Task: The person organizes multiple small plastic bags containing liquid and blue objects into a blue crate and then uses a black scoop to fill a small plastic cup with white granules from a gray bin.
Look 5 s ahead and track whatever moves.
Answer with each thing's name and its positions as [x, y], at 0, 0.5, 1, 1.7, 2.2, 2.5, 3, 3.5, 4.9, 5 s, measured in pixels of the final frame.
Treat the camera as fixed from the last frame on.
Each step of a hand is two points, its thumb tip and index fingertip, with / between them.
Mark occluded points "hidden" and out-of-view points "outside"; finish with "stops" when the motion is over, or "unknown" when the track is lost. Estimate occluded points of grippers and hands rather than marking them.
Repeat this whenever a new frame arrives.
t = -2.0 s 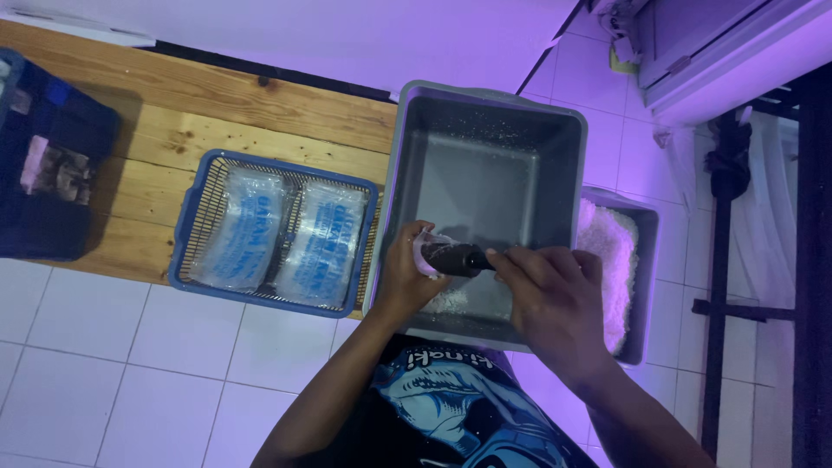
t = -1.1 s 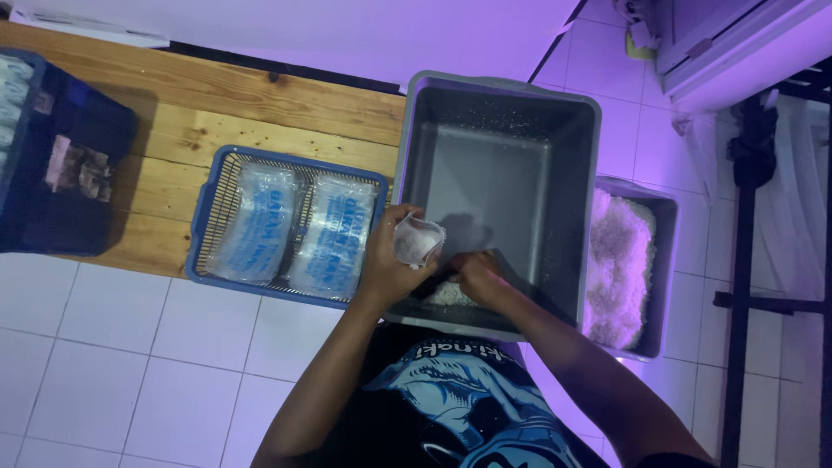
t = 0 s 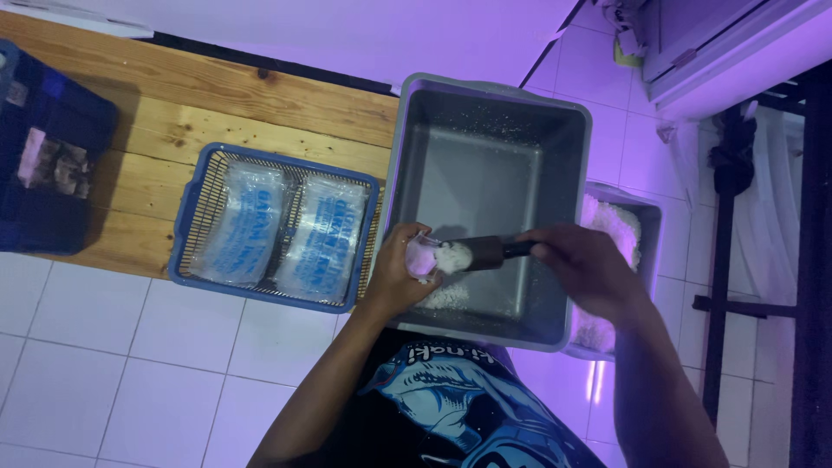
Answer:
black scoop: [484, 252] [450, 264] [491, 257] [433, 296] [453, 290] [490, 283] [487, 258] [458, 267] [431, 284] [431, 286]
clear zip bag of white granules with blue print: [422, 257] [418, 256] [416, 254] [413, 252] [411, 253] [419, 258] [441, 264] [427, 262] [411, 252] [408, 251]
left hand: [437, 273]/[427, 232] [436, 270]/[421, 231] [429, 266]/[415, 228] [428, 262]/[411, 220] [426, 264]/[410, 223] [435, 272]/[421, 231] [454, 280]/[446, 238] [444, 278]/[432, 236] [429, 261]/[407, 220] [426, 258]/[404, 220]
right hand: [532, 246]/[523, 236] [502, 281]/[486, 262] [515, 262]/[511, 255] [447, 298]/[444, 296] [478, 286]/[469, 284] [532, 280]/[517, 274] [548, 261]/[522, 256] [535, 277]/[499, 255] [437, 283]/[432, 277] [437, 284]/[431, 280]

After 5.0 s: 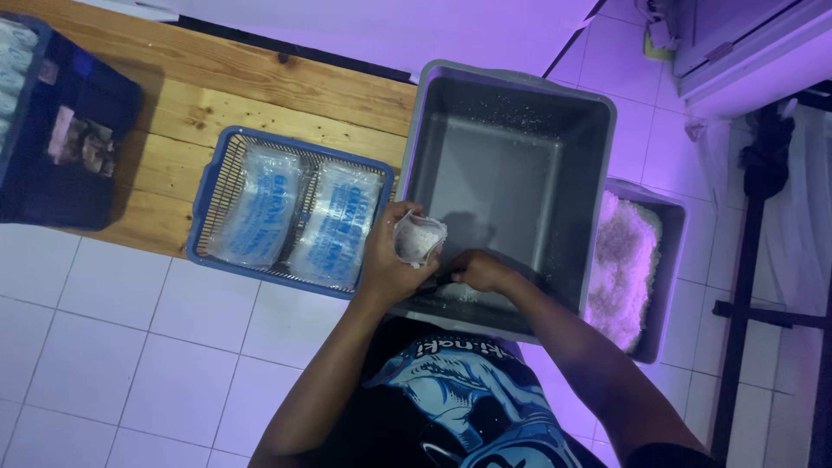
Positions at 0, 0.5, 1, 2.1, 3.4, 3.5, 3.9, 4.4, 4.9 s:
black scoop: [441, 277] [486, 266] [489, 244] [480, 244] [517, 290] [514, 289] [449, 281] [493, 273] [447, 264]
clear zip bag of white granules with blue print: [419, 239] [427, 239] [441, 248] [423, 245] stops
left hand: [436, 247]/[415, 208] [441, 250]/[426, 211] [457, 263]/[448, 219] [435, 255]/[423, 216] [443, 260]/[431, 217] [442, 259]/[430, 218] [438, 253]/[421, 212] stops
right hand: [448, 275]/[441, 271] [520, 264]/[510, 260] [547, 252]/[537, 240] [513, 255]/[506, 240] [536, 274]/[528, 275] [528, 266]/[522, 271] [462, 263]/[461, 264] [499, 251]/[502, 262] [447, 254]/[449, 258]

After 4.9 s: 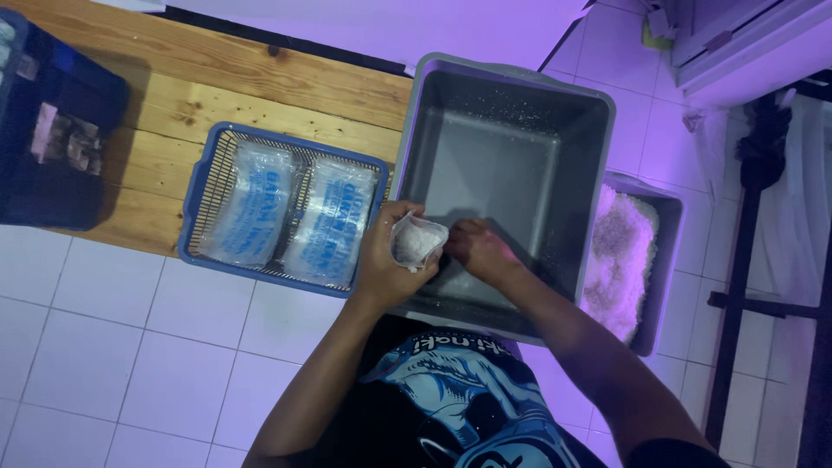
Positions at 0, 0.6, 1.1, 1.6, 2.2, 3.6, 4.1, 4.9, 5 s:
black scoop: [443, 260] [500, 276] [445, 259] [493, 256] [449, 246] [482, 268] [528, 242] [477, 259] [481, 262]
clear zip bag of white granules with blue print: [419, 243] [426, 242] [418, 242] [417, 240] [413, 240] [423, 239] [462, 245] [457, 253] [456, 253]
left hand: [437, 252]/[417, 211] [442, 254]/[427, 211] [440, 251]/[419, 210] [436, 249]/[418, 210] [432, 248]/[412, 208] [441, 251]/[425, 207] [476, 257]/[470, 218] [475, 266]/[465, 225] [475, 269]/[463, 227]
right hand: [443, 250]/[445, 254] [512, 270]/[505, 265] [446, 257]/[443, 251] [501, 251]/[499, 241] [444, 244]/[443, 235] [512, 256]/[510, 257] [573, 232]/[579, 257] [499, 277]/[518, 277] [503, 265]/[513, 266]

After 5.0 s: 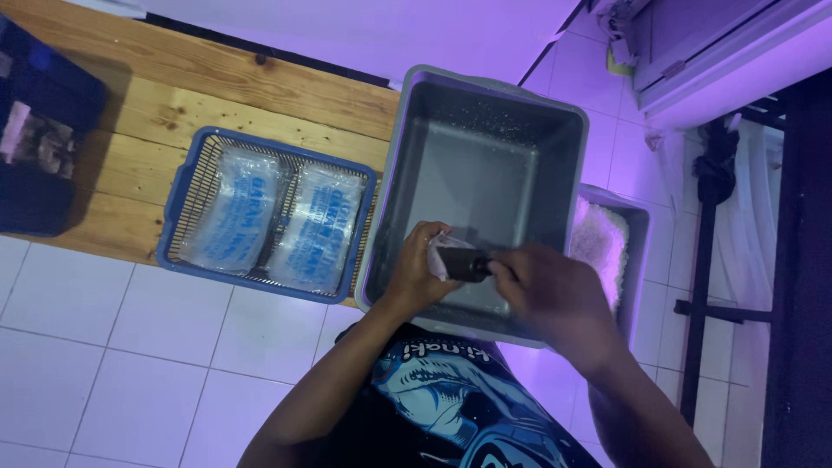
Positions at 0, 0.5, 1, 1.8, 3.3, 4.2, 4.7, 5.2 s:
black scoop: [467, 264] [495, 275] [498, 287] [488, 290] hidden [510, 304] stops
clear zip bag of white granules with blue print: [441, 257] [433, 257] [440, 260] [456, 274] [468, 258] [452, 253] [470, 256] [449, 236]
left hand: [459, 274]/[448, 232] [441, 270]/[433, 231] [451, 270]/[443, 235] [472, 283]/[458, 246] [461, 302]/[463, 258] [449, 290]/[443, 246] [464, 306]/[466, 257] [469, 282]/[454, 236]
right hand: [488, 266]/[497, 267] [508, 278]/[515, 274] [509, 293]/[511, 285] [494, 302]/[486, 286] [469, 272]/[481, 236] [539, 211]/[541, 212] [459, 244]/[467, 219] [456, 303]/[458, 250]

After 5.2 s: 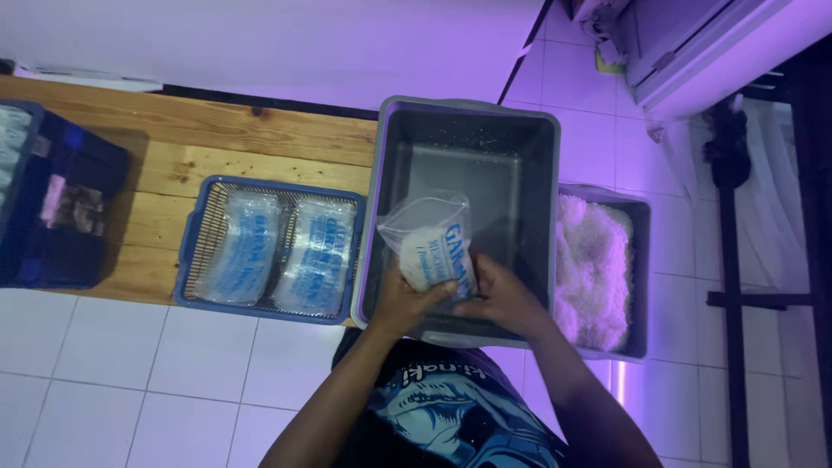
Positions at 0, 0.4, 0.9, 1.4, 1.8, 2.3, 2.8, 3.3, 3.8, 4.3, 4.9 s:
clear zip bag of white granules with blue print: [433, 250] [400, 247] [308, 237] [292, 248] [274, 261] [169, 278] [81, 284] [37, 276] outside outside outside
left hand: [456, 291]/[438, 248] [417, 277]/[409, 255] [311, 238]/[311, 228] [304, 296]/[305, 251] [286, 293]/[296, 267] [191, 299]/[206, 276] [113, 307]/[132, 288] [80, 301]/[103, 283] outside outside outside
right hand: [447, 312]/[444, 262] [406, 307]/[405, 277] [308, 306]/[319, 280] [304, 294]/[325, 232] [261, 289]/[271, 253] [136, 273]/[150, 248] [38, 241]/[53, 236] outside outside outside outside

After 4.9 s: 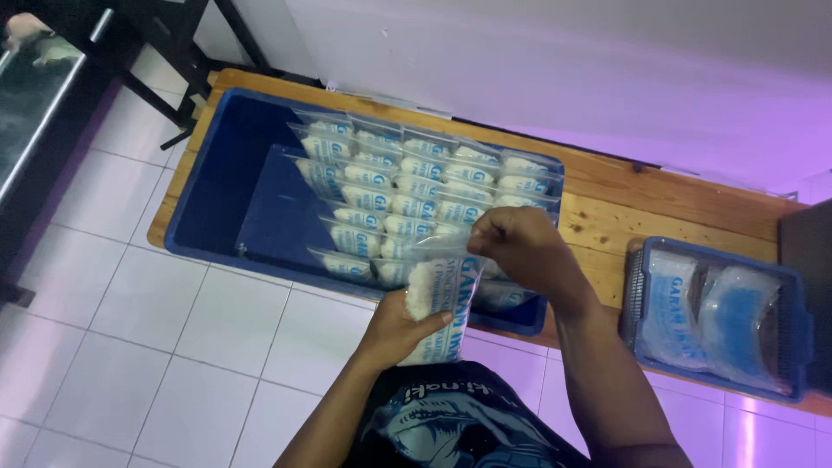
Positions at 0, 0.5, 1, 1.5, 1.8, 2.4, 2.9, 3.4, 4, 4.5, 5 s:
clear zip bag of white granules with blue print: [439, 296] [356, 270] [265, 240] [267, 223] [274, 219] [265, 206] [271, 202] [276, 202] [280, 193] [317, 199] [323, 192]
left hand: [459, 317]/[449, 307] [374, 291]/[372, 274] [293, 263]/[303, 250] [295, 248]/[302, 237] [299, 243]/[307, 229] [289, 231]/[294, 217] [290, 226]/[297, 208] [297, 225]/[304, 209] [297, 221]/[297, 208] [338, 220]/[329, 198] [342, 211]/[329, 186]
right hand: [466, 247]/[471, 242] [364, 221]/[372, 211] [258, 191]/[271, 182] [247, 176]/[262, 170] [252, 171]/[268, 172] [227, 160]/[250, 159] [238, 160]/[264, 159] [259, 163]/[274, 160] [282, 164]/[288, 161] [320, 187]/[321, 184] [322, 183]/[330, 179]

